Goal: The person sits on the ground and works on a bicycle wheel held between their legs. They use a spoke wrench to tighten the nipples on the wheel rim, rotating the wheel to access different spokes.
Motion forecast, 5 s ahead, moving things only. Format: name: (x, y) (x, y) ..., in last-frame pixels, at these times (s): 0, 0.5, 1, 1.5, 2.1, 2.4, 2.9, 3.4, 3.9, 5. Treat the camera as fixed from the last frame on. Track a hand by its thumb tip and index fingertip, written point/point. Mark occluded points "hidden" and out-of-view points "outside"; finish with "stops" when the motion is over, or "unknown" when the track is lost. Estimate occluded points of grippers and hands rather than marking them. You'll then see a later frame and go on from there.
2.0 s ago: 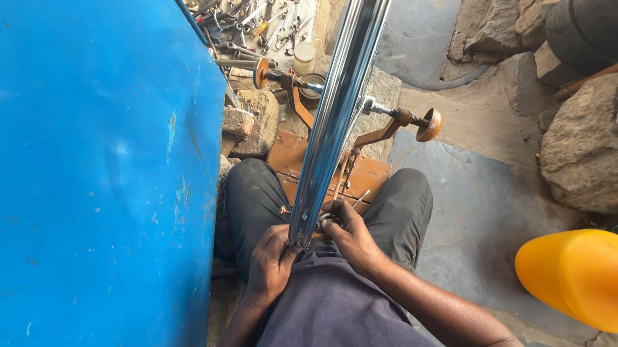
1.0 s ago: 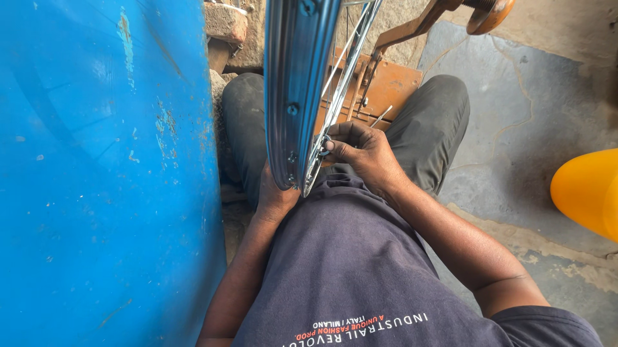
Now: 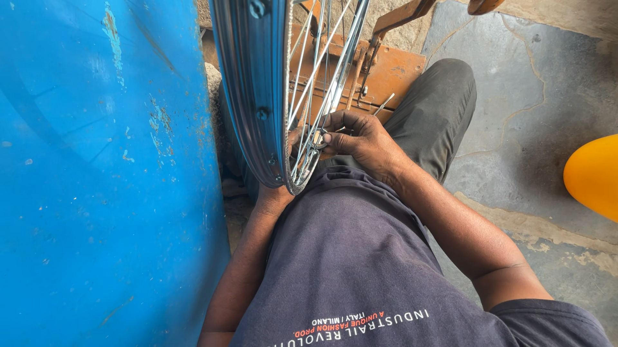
chrome bicycle wheel: (280, 85) (284, 86) (294, 87) (309, 35) (318, 19) (318, 24) (311, 47) (307, 74) (309, 77) (305, 83)
left hand: (312, 156)/(300, 132) (312, 157)/(306, 140) (303, 156)/(301, 143) (301, 161)/(301, 150) (301, 158)/(294, 138) (304, 161)/(296, 139) (305, 165)/(303, 152) stops

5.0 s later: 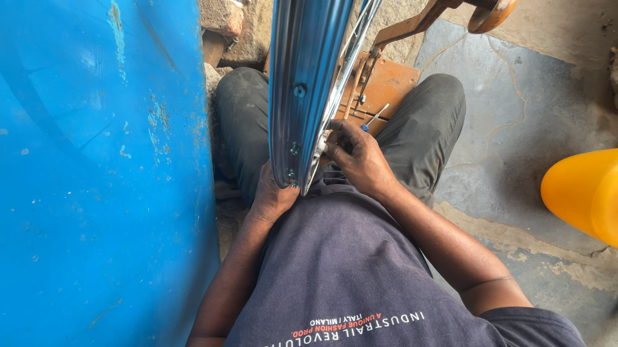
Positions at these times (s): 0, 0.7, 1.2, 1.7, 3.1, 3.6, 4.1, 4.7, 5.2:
round metal spoke wrench: (323, 143) (321, 148) (321, 148) (334, 133) (336, 139) (335, 143) (326, 146) (321, 145) (319, 147)
left hand: (303, 167)/(300, 157) (302, 171)/(300, 164) (302, 166)/(300, 162) (304, 164)/(301, 160) (308, 161)/(314, 160) (307, 163)/(314, 165) (306, 164)/(314, 168) (310, 163)/(315, 171) (304, 164)/(307, 168)
right hand: (328, 148)/(328, 129) (323, 150)/(323, 136) (325, 149)/(319, 134) (340, 132)/(338, 123) (345, 133)/(339, 125) (342, 137)/(334, 130) (331, 144)/(329, 133) (325, 144)/(322, 132) (321, 146)/(319, 134)

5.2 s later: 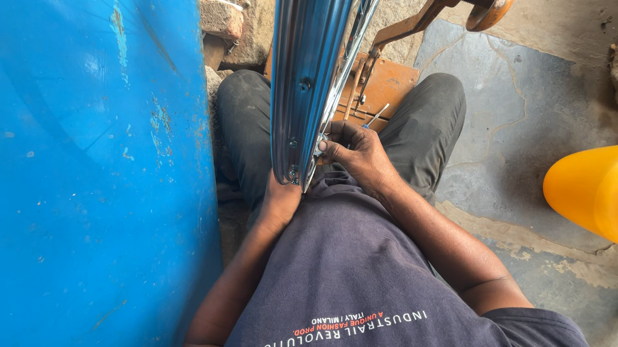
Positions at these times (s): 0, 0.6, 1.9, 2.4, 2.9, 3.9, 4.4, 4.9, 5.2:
round metal spoke wrench: (320, 146) (321, 148) hidden hidden hidden (328, 145) (326, 148) (338, 132) (328, 145)
left hand: (306, 163)/(308, 168) (304, 163)/(301, 150) (307, 163)/(291, 138) (308, 164)/(279, 138) (307, 167)/(295, 137) (308, 166)/(285, 143) (307, 164)/(298, 147) (305, 164)/(299, 147) (306, 162)/(300, 152)
right hand: (321, 145)/(320, 134) (317, 146)/(314, 141) (321, 143)/(317, 134) (321, 141)/(319, 131) (321, 143)/(318, 132) (322, 146)/(319, 134) (323, 144)/(313, 139) (343, 123)/(340, 120) (329, 136)/(324, 134)

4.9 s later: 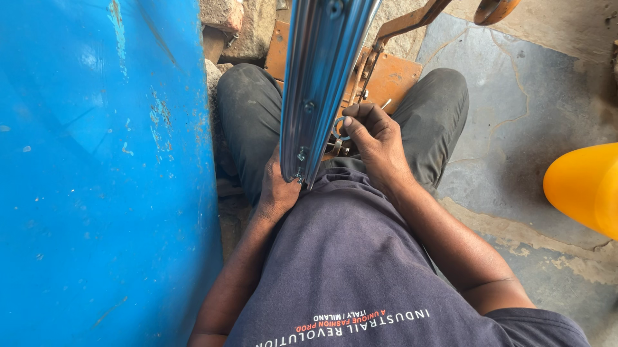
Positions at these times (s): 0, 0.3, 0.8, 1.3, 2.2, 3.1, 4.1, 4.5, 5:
round metal spoke wrench: (342, 128) (331, 142) (328, 140) (323, 142) hidden (330, 138) (332, 138) (330, 141) (325, 142)
left hand: (307, 161)/(302, 144) (308, 159)/(303, 148) (307, 158)/(300, 153) (303, 158)/(295, 148) (305, 159)/(300, 139) (305, 157)/(304, 139) (306, 159)/(298, 138) (305, 158)/(295, 132) (303, 158)/(298, 141)
right hand: (347, 120)/(344, 116) (333, 133)/(328, 130) (332, 132)/(328, 127) (320, 144)/(323, 130) (320, 140)/(320, 123) (328, 137)/(319, 131) (328, 138)/(320, 126) (327, 139)/(321, 127) (333, 143)/(320, 127)

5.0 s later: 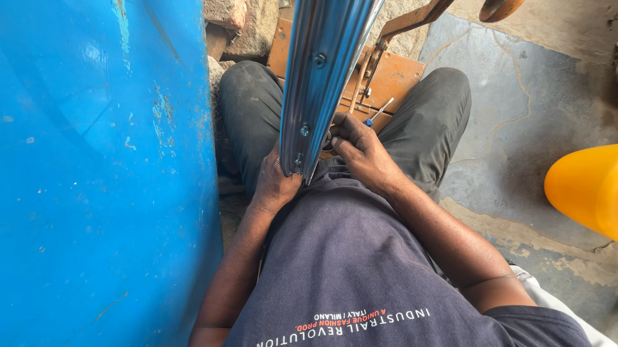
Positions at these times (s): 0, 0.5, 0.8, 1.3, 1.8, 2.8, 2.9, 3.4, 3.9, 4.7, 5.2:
left hand: (305, 155)/(301, 138) (304, 157)/(305, 139) (306, 157)/(298, 141) (304, 158)/(287, 132) (304, 152)/(302, 149) (303, 156)/(302, 140) (304, 153)/(301, 146) (304, 155)/(301, 145) (305, 157)/(302, 143) (304, 155)/(291, 138) (304, 157)/(276, 148)
right hand: (337, 140)/(323, 124) (330, 138)/(322, 121) (329, 136)/(324, 119) (335, 131)/(333, 121) (326, 133)/(322, 127) (326, 138)/(326, 125) (329, 138)/(320, 119) (330, 136)/(323, 120) (324, 144)/(322, 137) (324, 136)/(320, 120) (321, 142)/(316, 136)

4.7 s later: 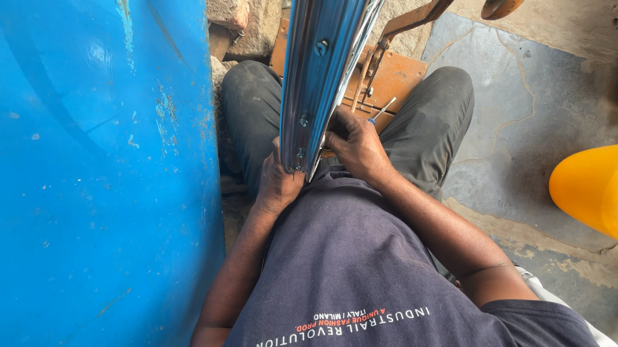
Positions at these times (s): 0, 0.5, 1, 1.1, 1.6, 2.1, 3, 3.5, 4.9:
left hand: (305, 154)/(292, 137) (305, 156)/(277, 146) (301, 153)/(300, 148) (301, 152)/(299, 150) (302, 155)/(304, 145) (302, 154)/(303, 148) (301, 154)/(304, 144) (298, 155)/(300, 152) (303, 156)/(305, 142)
right hand: (325, 134)/(321, 118) (322, 140)/(317, 133) (320, 143)/(311, 126) (319, 139)/(309, 124) (332, 136)/(330, 124) (332, 127)/(323, 123) (334, 137)/(324, 124) (340, 134)/(332, 113) (339, 131)/(330, 124)

